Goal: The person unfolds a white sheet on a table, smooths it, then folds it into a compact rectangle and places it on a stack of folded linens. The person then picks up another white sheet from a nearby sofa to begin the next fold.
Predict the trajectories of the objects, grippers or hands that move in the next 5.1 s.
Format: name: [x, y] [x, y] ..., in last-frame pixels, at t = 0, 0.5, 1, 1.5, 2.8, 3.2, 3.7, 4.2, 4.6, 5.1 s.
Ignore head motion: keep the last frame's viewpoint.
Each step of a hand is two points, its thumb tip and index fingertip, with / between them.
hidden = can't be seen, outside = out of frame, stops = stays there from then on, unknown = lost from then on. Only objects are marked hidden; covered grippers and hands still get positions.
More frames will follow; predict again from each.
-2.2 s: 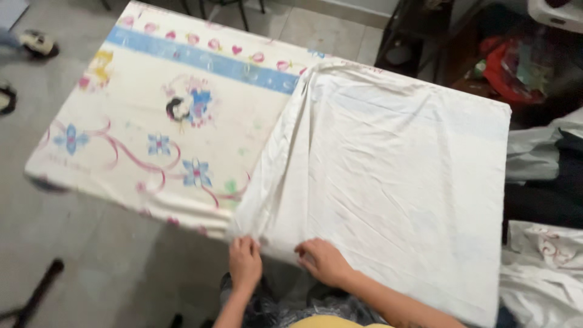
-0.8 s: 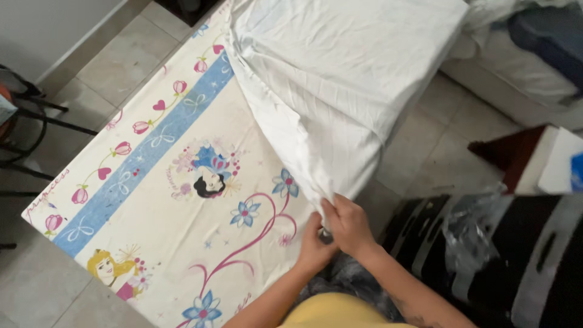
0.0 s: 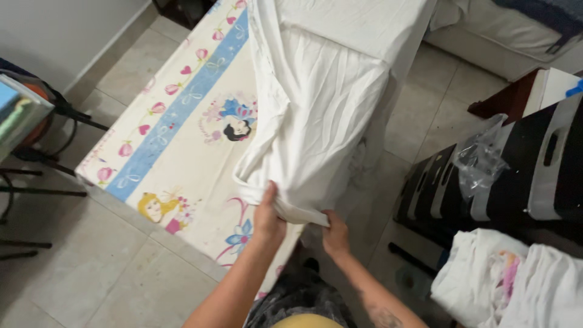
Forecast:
white sheet: [323, 91] [229, 140] [189, 172] [186, 187] [215, 161] [200, 148] [179, 123] [193, 123] [235, 79] [289, 47]
left hand: [269, 184]/[272, 179] [127, 198]/[144, 189] [51, 188]/[58, 176] [41, 176]/[47, 181] [62, 197]/[59, 205] [75, 173]/[78, 173] [92, 103]/[97, 100] [181, 90]/[181, 92] [189, 77]/[183, 77] [288, 9]/[288, 11]
right hand: [322, 224]/[324, 213] [233, 294]/[229, 270] outside outside outside [174, 273]/[186, 271] [117, 121]/[131, 123] [108, 125]/[116, 130] [126, 121]/[128, 124] [219, 41]/[222, 42]

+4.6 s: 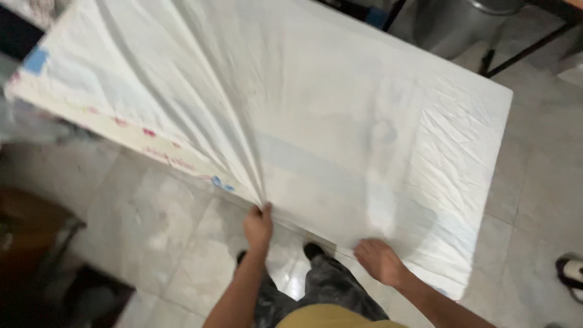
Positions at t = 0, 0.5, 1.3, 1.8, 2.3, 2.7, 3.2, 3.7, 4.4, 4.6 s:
white sheet: [291, 123] [236, 63] [232, 30] [218, 10] outside outside outside [214, 9] [207, 5] outside
left hand: [270, 202]/[264, 213] [134, 94]/[135, 97] [71, 56]/[72, 61] [71, 49]/[69, 57] [62, 24]/[64, 24] [56, 5]/[59, 7] outside outside outside outside
right hand: [356, 254]/[359, 252] [221, 160]/[224, 156] [196, 111]/[195, 102] [167, 90]/[172, 92] [79, 4]/[83, 2] outside outside outside outside outside

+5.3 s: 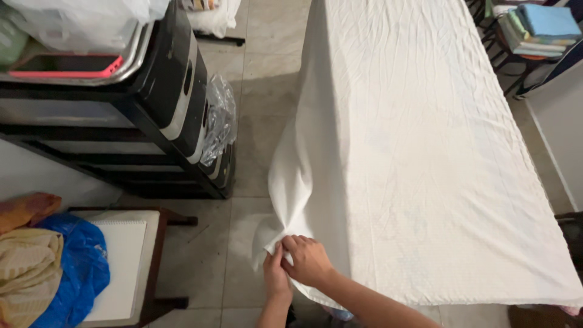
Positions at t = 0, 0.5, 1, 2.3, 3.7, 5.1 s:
white sheet: [401, 164] [418, 163] [413, 162] [426, 148] [423, 147] [411, 80]
left hand: [276, 244]/[284, 241] [249, 219]/[259, 213] [245, 224]/[242, 213] [289, 230]/[297, 233] [306, 251]/[305, 234] [490, 70]/[499, 66]
right hand: [283, 261]/[286, 244] [319, 290]/[325, 290] [320, 274]/[322, 257] [307, 262]/[309, 255] [303, 259]/[296, 250] [519, 225]/[509, 221]

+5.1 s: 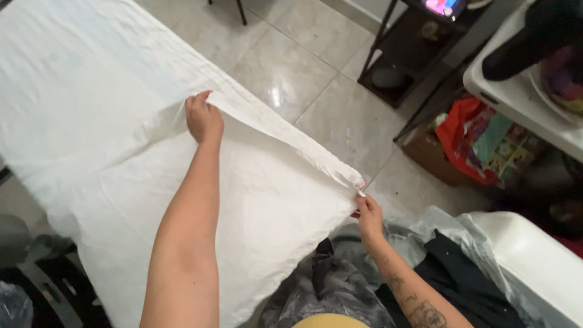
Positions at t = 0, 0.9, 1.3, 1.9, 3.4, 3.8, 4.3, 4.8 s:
white sheet: [164, 169] [187, 168] [181, 188] [223, 203] [166, 215] [182, 132] [182, 132] [149, 117]
left hand: [209, 104]/[211, 92] [257, 100]/[252, 91] [282, 148]/[266, 125] outside outside outside [81, 322]/[77, 320] [55, 256]/[53, 251]
right hand: [359, 196]/[352, 197] [376, 186]/[373, 193] [363, 189]/[372, 181] [330, 227]/[333, 204] outside/[231, 307] [179, 326]/[161, 313] [69, 294]/[79, 280] [38, 213]/[67, 208]

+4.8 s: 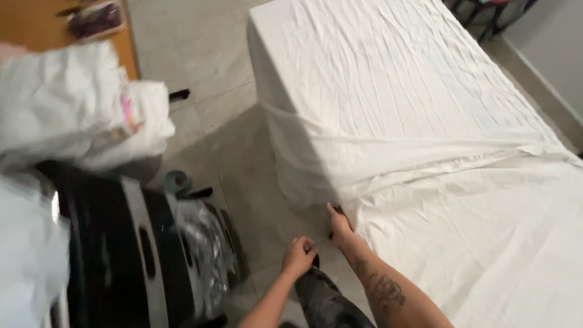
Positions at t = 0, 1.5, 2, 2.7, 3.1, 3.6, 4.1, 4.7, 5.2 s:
white sheet: [419, 159] [385, 109] [400, 107] [379, 96] [369, 85] [373, 80] [374, 72] [373, 89] [382, 91]
left hand: [314, 248]/[309, 240] [264, 26]/[263, 23] outside [320, 7]/[319, 22] outside/[330, 10] outside/[348, 0] outside/[340, 8] outside outside
right hand: [327, 203]/[332, 205] [367, 43]/[369, 46] [378, 17]/[377, 24] [286, 18]/[298, 22] [286, 29]/[285, 33] [290, 12]/[291, 17] [268, 15]/[263, 20] [294, 7]/[289, 14] [285, 18]/[275, 24]

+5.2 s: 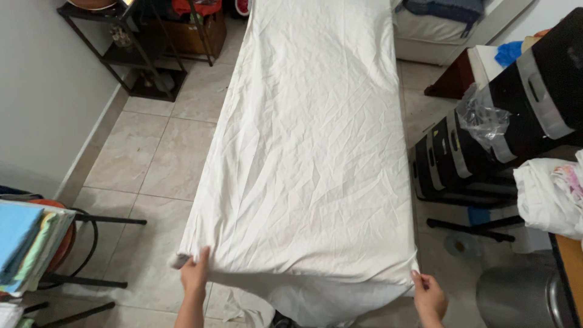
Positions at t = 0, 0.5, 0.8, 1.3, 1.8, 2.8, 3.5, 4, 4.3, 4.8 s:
white sheet: [310, 146] [313, 148] [316, 157] [313, 160] [308, 160] [311, 143] [328, 150] [262, 154] stops
left hand: [207, 244]/[199, 258] [191, 254]/[184, 261] [209, 247]/[210, 246] [188, 255]/[184, 262] [181, 256]/[173, 259] [400, 228]/[385, 211] [409, 229]/[395, 212] [392, 210]/[381, 205] [389, 148]/[374, 141] [419, 86]/[407, 75]
right hand: [412, 265]/[420, 272] [424, 277]/[433, 284] [430, 279]/[436, 282] [434, 281]/[439, 286] [434, 288]/[441, 291] [405, 236]/[393, 243] [425, 228]/[424, 234] [427, 162]/[424, 162] [405, 105]/[396, 90] [395, 60]/[383, 48]

